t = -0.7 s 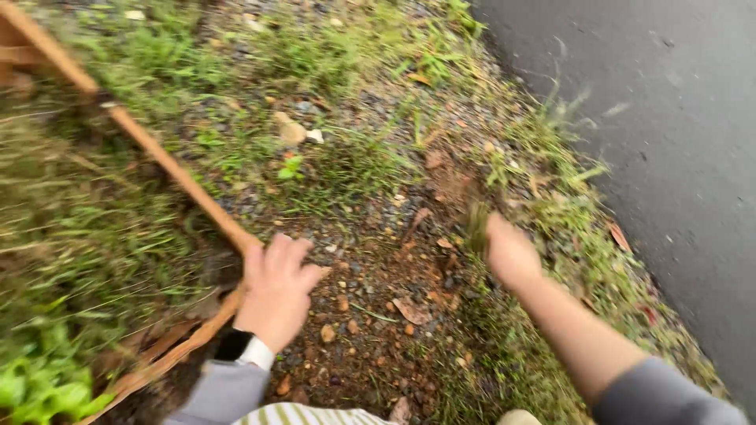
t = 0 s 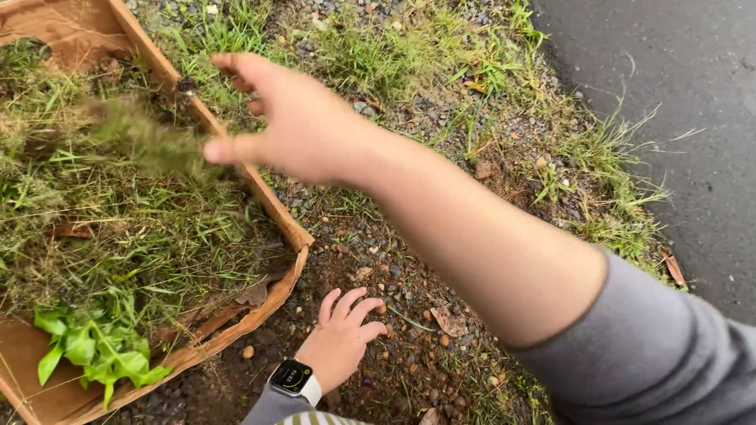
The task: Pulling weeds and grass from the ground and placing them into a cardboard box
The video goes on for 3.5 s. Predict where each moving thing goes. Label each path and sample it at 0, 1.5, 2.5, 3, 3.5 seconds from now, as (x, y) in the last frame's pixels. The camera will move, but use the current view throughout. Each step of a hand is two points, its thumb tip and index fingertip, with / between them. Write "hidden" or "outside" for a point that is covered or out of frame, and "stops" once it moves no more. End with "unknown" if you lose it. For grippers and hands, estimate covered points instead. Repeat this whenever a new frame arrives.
left hand: (353, 338)/(380, 337) (316, 316)/(335, 278) (302, 262)/(313, 233) (301, 265)/(305, 251) (296, 261)/(297, 253)
right hand: (211, 159)/(221, 56) (522, 285)/(536, 274) (542, 250)/(540, 248) (502, 260)/(498, 252) (532, 257)/(526, 254)

